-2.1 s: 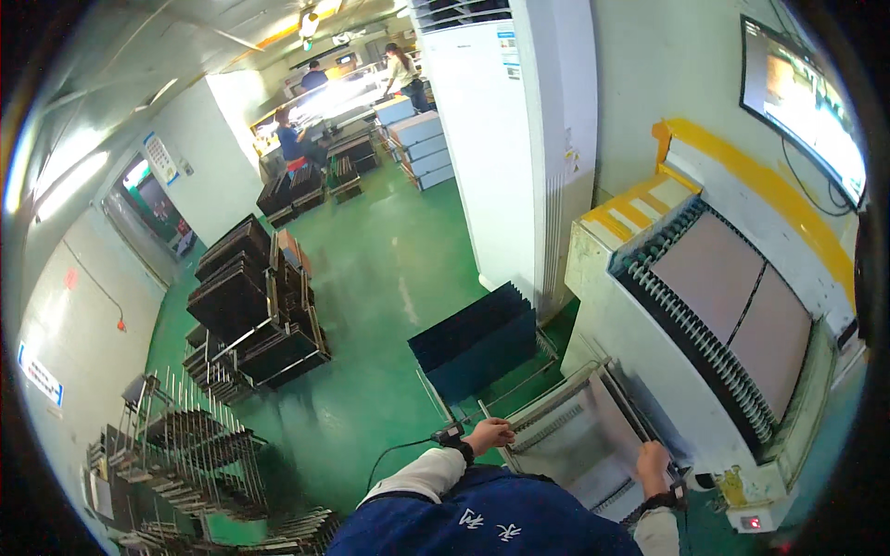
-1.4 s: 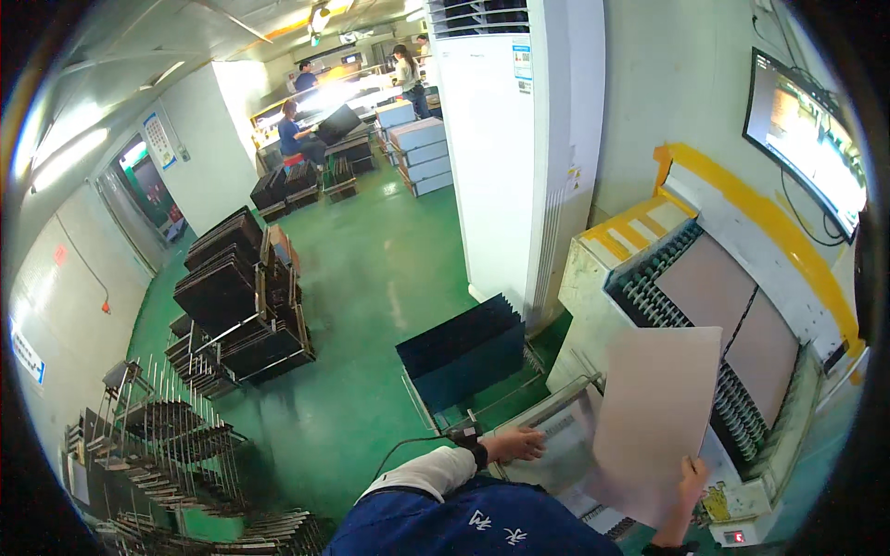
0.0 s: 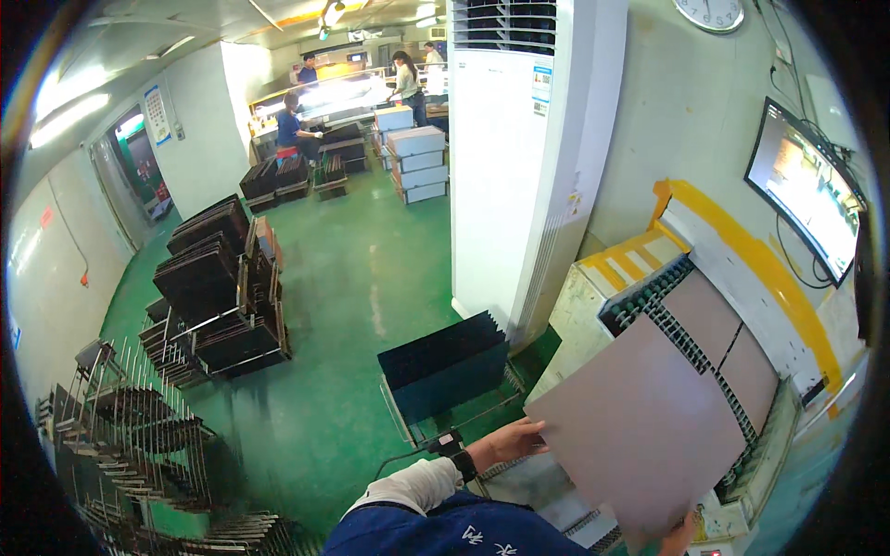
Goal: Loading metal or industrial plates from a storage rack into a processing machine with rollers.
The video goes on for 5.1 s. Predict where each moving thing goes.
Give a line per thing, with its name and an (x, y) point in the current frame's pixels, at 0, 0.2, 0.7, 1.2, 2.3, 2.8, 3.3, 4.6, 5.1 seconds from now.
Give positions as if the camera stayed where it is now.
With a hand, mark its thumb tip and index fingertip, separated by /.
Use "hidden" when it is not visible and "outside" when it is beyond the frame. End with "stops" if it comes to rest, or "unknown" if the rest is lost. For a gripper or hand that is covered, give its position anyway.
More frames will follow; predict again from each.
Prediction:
pinkish copper plate: (619, 406) (622, 406) (631, 402) (645, 389) (739, 358) (733, 350) (734, 342) (693, 323) (693, 323)
pinkish copper plate: (674, 459) (679, 457) (685, 456) (713, 418) (786, 407) (784, 398) (780, 388) (745, 386) (745, 386)
pinkish copper plate: hidden hidden hidden hidden (613, 466) (613, 466) (613, 466) (590, 446) (596, 454)
slotted metal rack: (542, 493) (542, 493) (542, 493) (542, 493) (542, 493) (542, 493) (542, 493) (542, 477) (542, 473)
left hand: (541, 423)/(552, 419) (545, 421)/(557, 417) (556, 415)/(566, 410) (566, 414)/(576, 407) (597, 373)/(602, 365) (605, 362)/(609, 354) (602, 360)/(607, 355) (488, 455)/(488, 451) (492, 457)/(491, 452)
right hand: (678, 517)/(675, 512) (651, 537)/(643, 529) (673, 546)/(674, 537) (663, 540)/(662, 535) (691, 523)/(691, 518) (699, 508)/(697, 505) (703, 500)/(697, 500) (602, 465)/(605, 469) (618, 461)/(622, 463)

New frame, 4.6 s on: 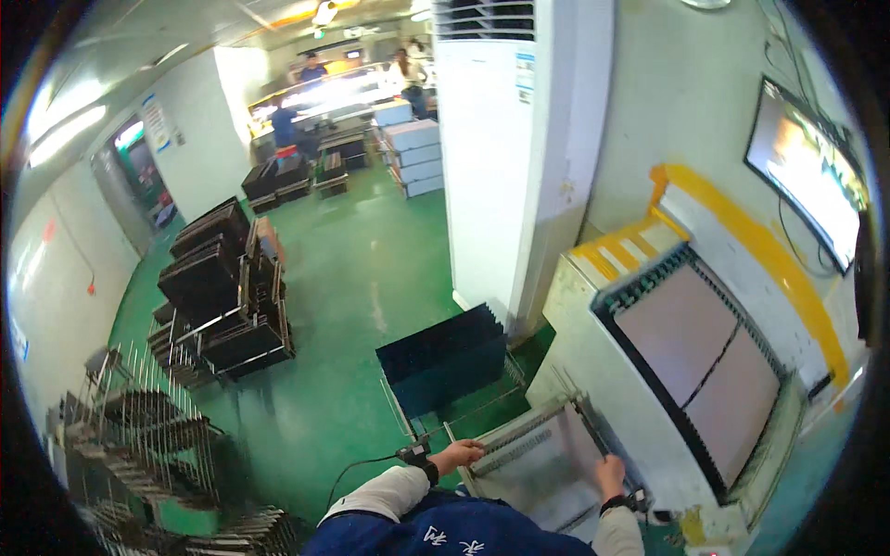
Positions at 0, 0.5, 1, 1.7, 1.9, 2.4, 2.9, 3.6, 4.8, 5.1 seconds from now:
pinkish copper plate: (587, 442) (593, 450) (661, 437) (656, 436) (650, 436) (647, 429) (660, 423) (680, 399) (699, 366) (699, 366)
slotted metal rack: (540, 473) (541, 468) (540, 468) (548, 466) (547, 466) (548, 481) (549, 486) (552, 487) (546, 489) (545, 490)
left hand: (484, 449)/(484, 445) (488, 452)/(488, 447) (490, 452)/(491, 446) (491, 453)/(490, 445) (491, 453)/(489, 445) (488, 454)/(489, 447) (478, 452)/(480, 443) (476, 454)/(477, 444) (476, 503)/(463, 509) (476, 499)/(464, 500)
right hand: (601, 461)/(605, 465) (617, 457)/(621, 460) (693, 467)/(694, 463) (655, 491)/(652, 487) (647, 488)/(644, 484) (627, 486)/(621, 484) (637, 474)/(630, 471) (661, 442)/(653, 439) (659, 438)/(647, 437) (633, 449)/(623, 448)

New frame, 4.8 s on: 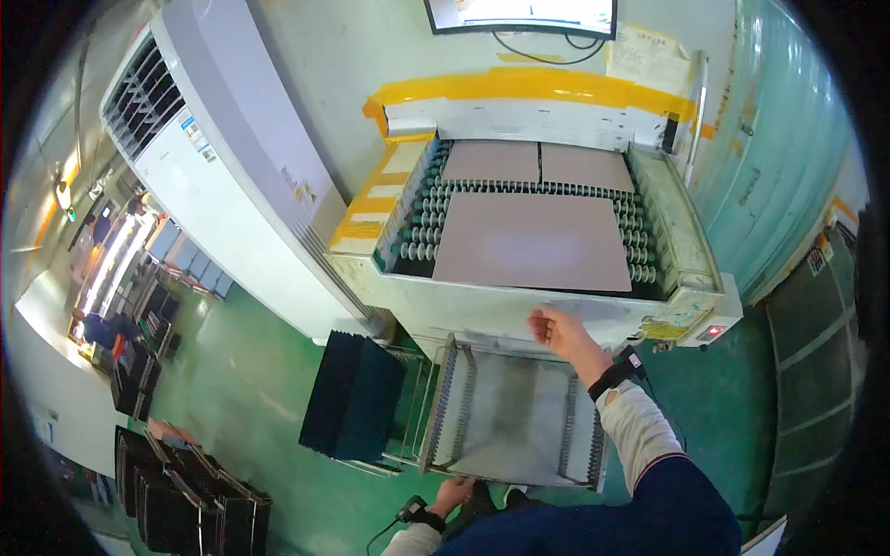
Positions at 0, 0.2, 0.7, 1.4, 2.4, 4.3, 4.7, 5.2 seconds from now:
slotted metal rack: (515, 414) (514, 415) (507, 418) (504, 423) (486, 425) (501, 422) (503, 442) (432, 498)
left hand: (475, 478)/(474, 489) (471, 476)/(467, 483) (469, 484)/(478, 491) (491, 489)/(488, 494) (446, 448)/(433, 446) (441, 438)/(425, 437) (445, 465)/(446, 468) (404, 551)/(413, 550)
right hand: (546, 306)/(535, 314) (535, 332)/(526, 339) (510, 349)/(509, 354) (512, 342)/(518, 342) (506, 355)/(514, 355) (615, 379)/(613, 389) (575, 410)/(575, 416) (489, 435)/(493, 428)

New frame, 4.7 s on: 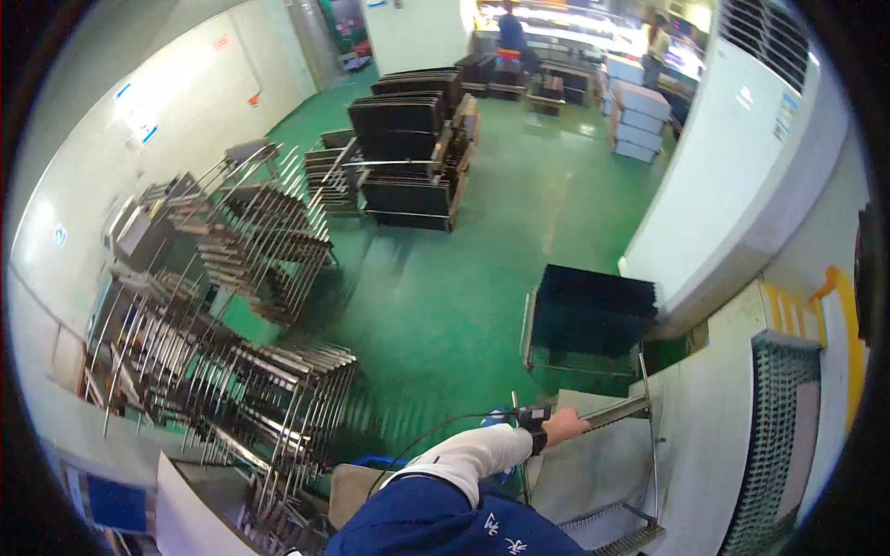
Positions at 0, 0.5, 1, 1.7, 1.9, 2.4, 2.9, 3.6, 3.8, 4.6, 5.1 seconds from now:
slotted metal rack: (595, 473) (528, 420) (405, 337) (327, 228) (300, 181) (224, 111) (211, 138) (220, 140) (220, 143) (236, 138) (253, 114)
left hand: (586, 425)/(574, 424) (490, 392)/(485, 399) (348, 360)/(351, 369) (286, 287)/(286, 292) (262, 249)/(261, 253) (181, 189)/(180, 189) (175, 191)/(176, 192) (191, 184)/(193, 186) (185, 190)/(187, 191) (177, 194)/(170, 191) (298, 123)/(299, 122)
right hand: (610, 531)/(597, 532) (605, 460)/(606, 461) (533, 379)/(538, 375) (435, 247)/(440, 246) (401, 196)/(407, 195) (290, 107)/(291, 103) (241, 124)/(245, 123) (251, 143)/(256, 142) (247, 148)/(249, 149) (276, 142)/(277, 146) (398, 184)/(403, 189)

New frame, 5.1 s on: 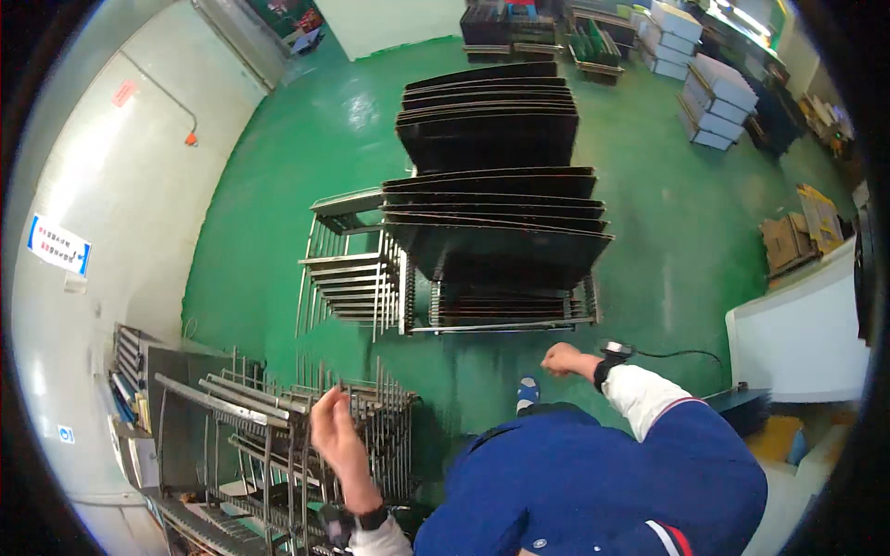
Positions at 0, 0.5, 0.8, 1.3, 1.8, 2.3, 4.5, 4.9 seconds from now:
metal rack of dark plates: (494, 243) (494, 243) (505, 238) (508, 231) (512, 230) (552, 262) outside outside
left hand: (338, 404)/(336, 393) (396, 288)/(398, 291) (390, 266)/(392, 273) (392, 257)/(400, 264) (389, 238)/(397, 251) (444, 223)/(451, 234) (758, 493)/(752, 490) (758, 493)/(749, 495)
right hand: (541, 365)/(550, 370) (609, 318)/(608, 322) (611, 293)/(610, 302) (602, 266)/(599, 281) (596, 265)/(590, 277) (618, 366)/(622, 361) unknown

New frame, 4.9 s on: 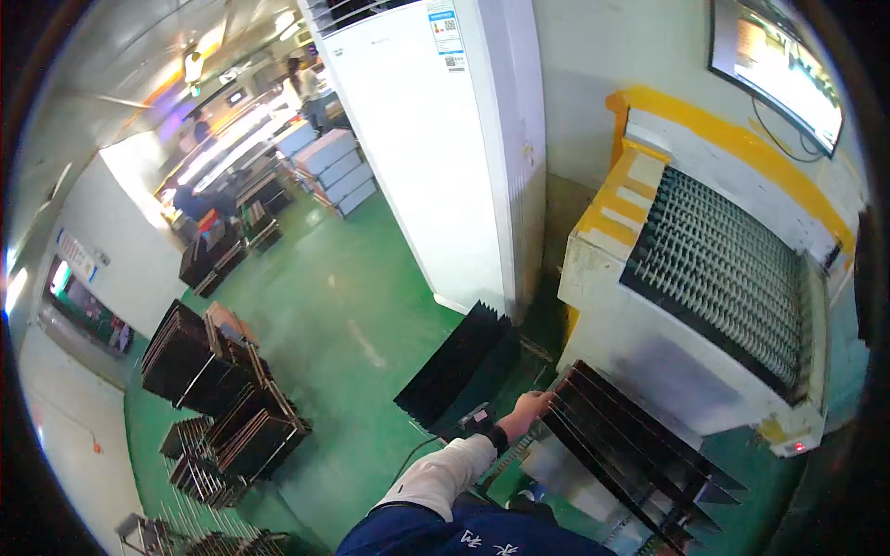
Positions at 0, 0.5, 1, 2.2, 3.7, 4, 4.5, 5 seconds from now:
metal rack of dark plates: (626, 459) (653, 420) (649, 437) (656, 444) stops
large dark glossy plate: hidden hidden hidden (684, 467) (749, 285) (751, 277) (749, 261) (749, 259)
left hand: (552, 391)/(550, 402) (575, 385)/(569, 396) (564, 403)/(564, 405) (417, 476)/(418, 485) (438, 487)/(442, 494) (443, 491)/(447, 497) (446, 502)/(450, 509) (453, 505)/(455, 507)
right hand: (694, 529)/(701, 522) (719, 484)/(724, 478) (734, 500)/(740, 492) (658, 462)/(666, 458) (743, 332)/(736, 333) (731, 315)/(734, 309) (724, 305)/(736, 291) (726, 332)/(727, 325)

